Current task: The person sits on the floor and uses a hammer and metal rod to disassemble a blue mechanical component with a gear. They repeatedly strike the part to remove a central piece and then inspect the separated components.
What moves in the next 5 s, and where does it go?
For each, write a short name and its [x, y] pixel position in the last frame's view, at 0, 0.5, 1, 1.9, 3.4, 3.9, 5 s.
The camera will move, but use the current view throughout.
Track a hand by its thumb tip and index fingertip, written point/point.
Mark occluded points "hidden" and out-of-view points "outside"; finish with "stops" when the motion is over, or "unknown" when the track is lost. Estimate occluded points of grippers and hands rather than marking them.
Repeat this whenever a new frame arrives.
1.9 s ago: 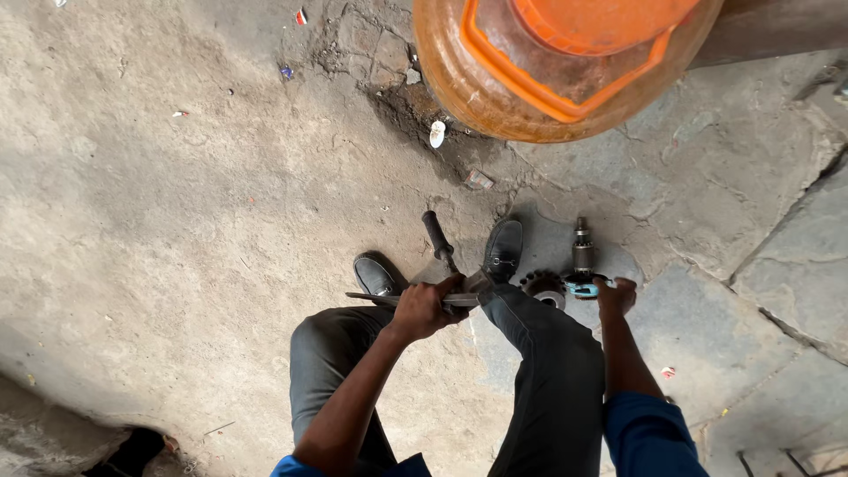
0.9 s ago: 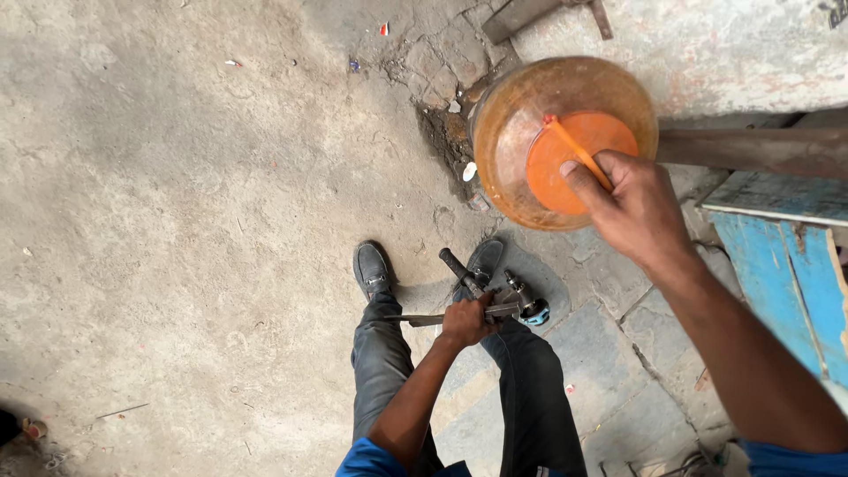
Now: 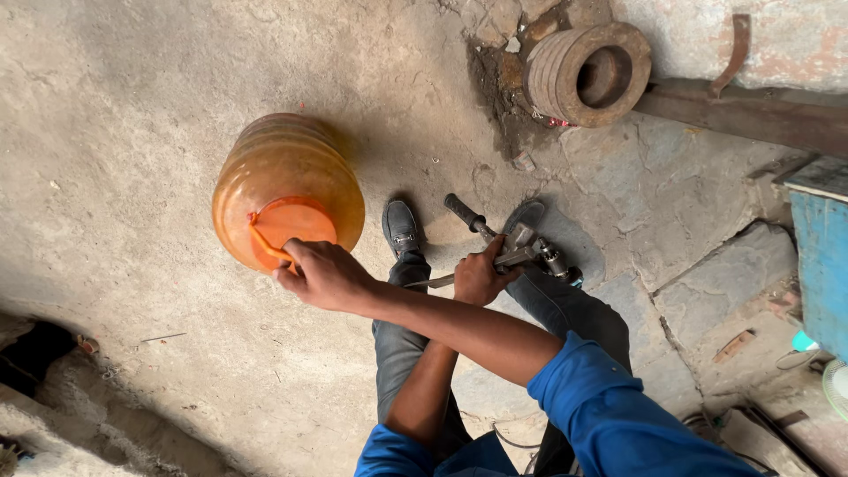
large orange plastic water jug: [289, 192] [300, 150] stops
steel hammer with black grip: [486, 233] [480, 224] [459, 195] [501, 78] [448, 89] stops
blue housing with bevel gear and shaft: [562, 269] [562, 269] [562, 269] [562, 269] [582, 282] [607, 241] [668, 193]
left hand: [520, 276]/[503, 241] [506, 258]/[484, 226] [480, 212]/[455, 185] [516, 89]/[499, 85] [472, 176]/[470, 173] [483, 197]/[489, 192] [630, 24]/outside
right hand: [279, 278]/[291, 259] [330, 276]/[315, 253] [537, 137]/[565, 110] [555, 142]/[553, 107] [581, 282]/[601, 282] [602, 243]/[628, 243] [645, 205]/[689, 183]

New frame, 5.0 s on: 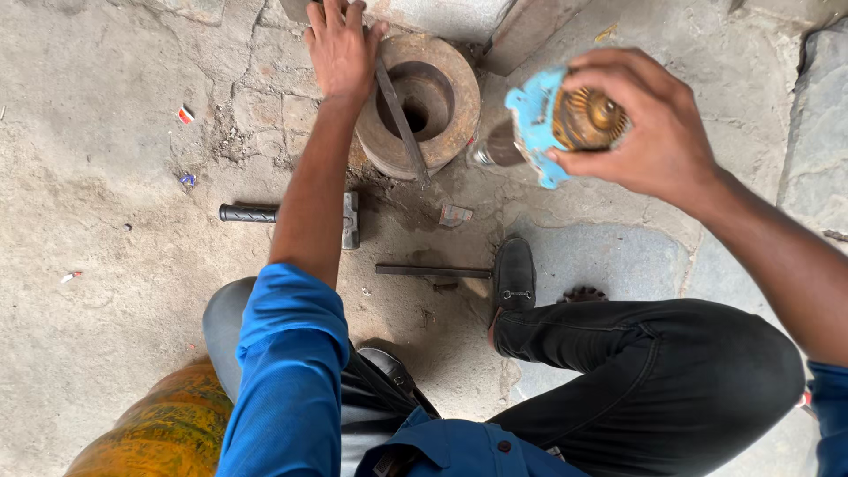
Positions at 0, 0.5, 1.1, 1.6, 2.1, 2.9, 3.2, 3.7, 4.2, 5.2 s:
flat steel bar: [401, 122] [382, 103] [386, 103] [402, 148] [396, 138] [407, 151] [404, 152] [404, 153] [417, 149] [417, 149]
flat steel bar: [435, 270] [435, 270] [435, 270] [435, 270] [435, 270] [435, 270] [435, 270] [435, 270] [435, 270] [478, 222]
blue housing with bevel gear and shaft: [554, 126] [387, 82] [397, 98] [397, 104] [400, 95] [405, 97] [402, 96] [415, 88] [430, 87] [448, 87]
left hand: [386, 17]/outside [382, 102]/[364, 51] [387, 100]/[371, 51] [405, 135]/[386, 54] [408, 134]/[383, 49] [401, 156]/[376, 52] [399, 153]/[381, 57] [419, 144]/[394, 32] [430, 118]/[413, 45] [438, 105]/[420, 36]
right hand: [559, 154]/[573, 89] [423, 92]/[414, 39] [422, 116]/[407, 66] [418, 122]/[397, 67] [412, 121]/[394, 63] [422, 135]/[391, 76] [423, 132]/[389, 65] [428, 124]/[403, 46] [481, 181]/[495, 175] [499, 248]/[506, 236]

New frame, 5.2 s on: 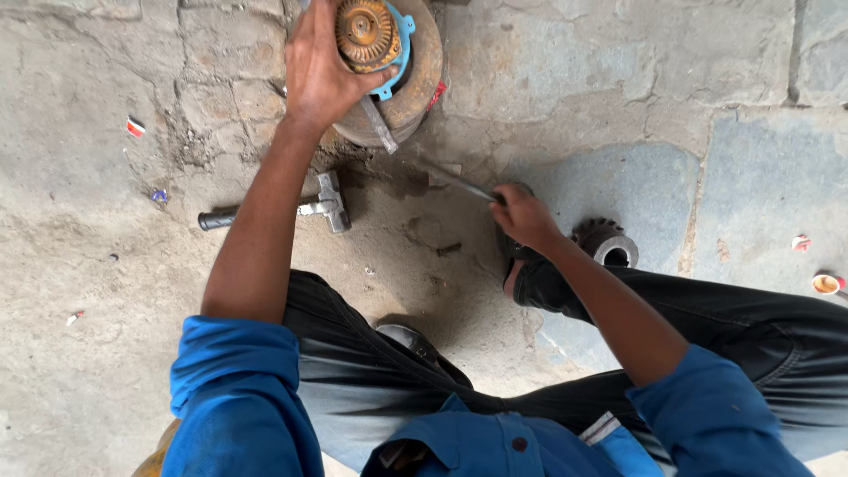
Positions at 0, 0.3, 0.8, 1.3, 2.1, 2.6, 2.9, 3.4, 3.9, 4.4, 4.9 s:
flat steel bar: [461, 183] [496, 72] [412, 73] [412, 79] [416, 91] [418, 80] [417, 73] [416, 86] [416, 77] [410, 102] [417, 100]
blue housing with bevel gear and shaft: [372, 42] [371, 40] [367, 42] [369, 46] [367, 57] [373, 53] [374, 50] [374, 48] [375, 53] [375, 55] [388, 55]
left hand: [384, 65]/outside [383, 63]/outside [382, 70]/outside [386, 75]/outside [357, 45]/outside [357, 39]/outside [383, 114]/[366, 3] [381, 86]/[358, 4] [383, 87]/[354, 5] [382, 84]/[359, 12] [386, 92]/[370, 15]
right hand: [491, 204]/[496, 190] [500, 129]/[511, 111] [408, 88]/[420, 70] [406, 91]/[429, 55] [413, 73]/[427, 42] [425, 106]/[436, 74] [423, 95]/[431, 67] [432, 101]/[422, 78] [413, 107]/[427, 74] [406, 115]/[411, 85] [406, 111]/[423, 72]

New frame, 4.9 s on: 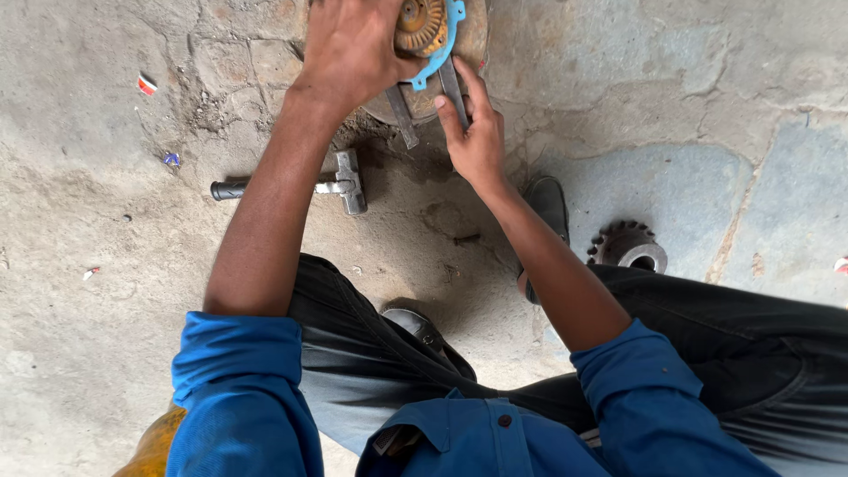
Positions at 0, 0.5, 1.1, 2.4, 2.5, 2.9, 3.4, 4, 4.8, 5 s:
flat steel bar: [450, 86] [447, 89] [485, 48] [472, 53] [476, 55] [472, 52] [454, 41] [631, 122] [600, 151] [597, 158]
blue housing with bevel gear and shaft: [424, 33] [416, 42] [417, 31] [400, 33] [407, 38] [416, 36] [412, 34] [416, 29] [415, 9] [399, 10]
left hand: [418, 72]/outside [413, 77]/outside [417, 63]/outside [415, 54]/outside [425, 55]/outside [427, 58]/outside [423, 58]/outside [433, 66]/outside [434, 40]/outside [432, 29]/outside
right hand: [437, 96]/[459, 54] [434, 105]/[451, 61] [471, 103]/[494, 66] [463, 95]/[486, 58] [463, 95]/[487, 57] [461, 96]/[484, 59] [456, 99]/[472, 56] [639, 170]/[646, 140] [586, 197]/[598, 192] [596, 198]/[602, 197]

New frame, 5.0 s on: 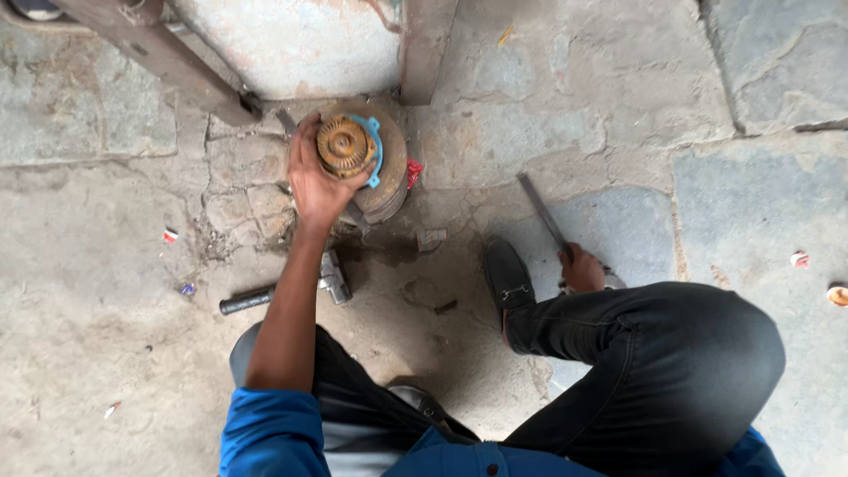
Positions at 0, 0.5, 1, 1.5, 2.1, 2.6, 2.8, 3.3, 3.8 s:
flat steel bar: [289, 125] [289, 125] [289, 125] [289, 125] [321, 199] [269, 213] [274, 248] [296, 248] [275, 279]
flat steel bar: [546, 219] [556, 229] [577, 231] [560, 239] stops
blue housing with bevel gear and shaft: [347, 148] [335, 212] [444, 319] [465, 289] [436, 292] [436, 292] [436, 292] [436, 292] [451, 286]
steel sprocket with keyed hub: [610, 281] [610, 281] [610, 281] [607, 296] [547, 207] [318, 194] [319, 199] [310, 207] [310, 207]
left hand: [374, 156]/[318, 117] [383, 234]/[294, 175] [449, 340]/[433, 287] [475, 306]/[449, 263] [414, 233]/[397, 250] [297, 251]/[280, 250] [281, 251]/[285, 257] [311, 276]/[300, 275] [332, 243]/[326, 243]
right hand: [559, 251]/[565, 249] [574, 264]/[579, 251] [575, 300]/[585, 290] [588, 299]/[600, 295] [556, 223]/[577, 209] [357, 218]/[366, 181] [360, 223]/[362, 183] [431, 289]/[406, 281] [460, 296]/[437, 266]

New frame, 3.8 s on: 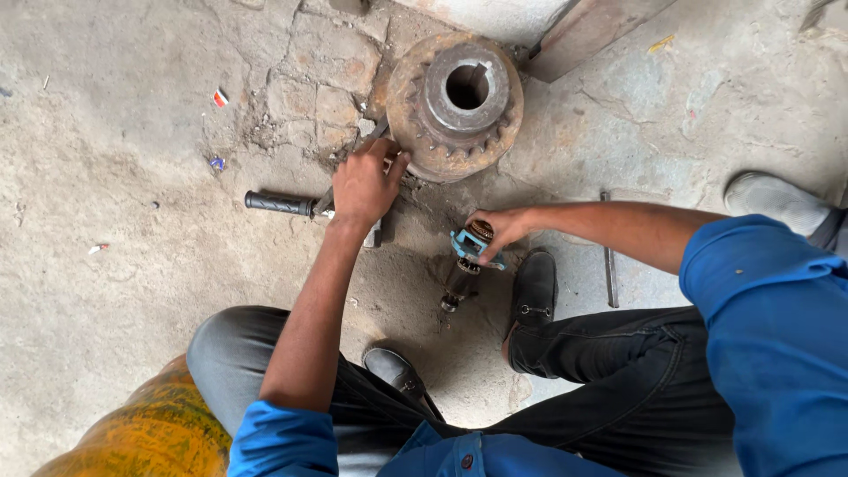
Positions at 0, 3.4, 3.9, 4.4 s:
blue housing with bevel gear and shaft: [476, 249] hidden [474, 51] hidden
left hand: [405, 155]/[396, 152] [460, 148]/[412, 75] [456, 143]/[415, 76] [456, 141]/[417, 72]

